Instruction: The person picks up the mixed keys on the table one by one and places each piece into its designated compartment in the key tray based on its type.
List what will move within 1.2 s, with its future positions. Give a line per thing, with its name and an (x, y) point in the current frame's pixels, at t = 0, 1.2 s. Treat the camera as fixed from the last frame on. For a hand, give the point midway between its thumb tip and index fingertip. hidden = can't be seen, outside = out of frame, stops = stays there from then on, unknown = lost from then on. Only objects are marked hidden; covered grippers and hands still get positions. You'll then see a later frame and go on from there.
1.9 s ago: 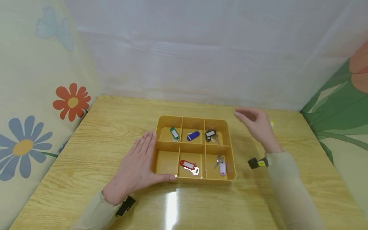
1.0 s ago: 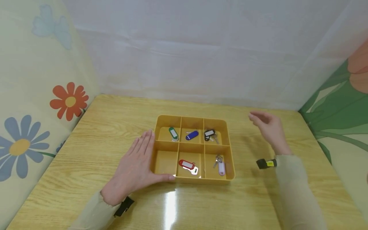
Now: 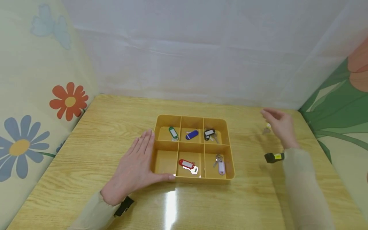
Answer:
right hand: (257, 109) (266, 109)

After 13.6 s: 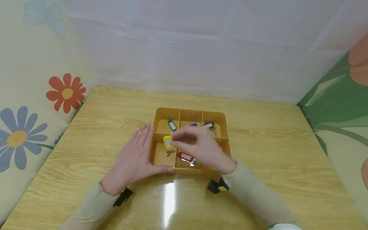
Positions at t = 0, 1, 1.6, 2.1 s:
key with yellow tag: (168, 145) (166, 148) (166, 155) (166, 155)
right hand: (164, 142) (161, 142) (171, 134) (186, 125)

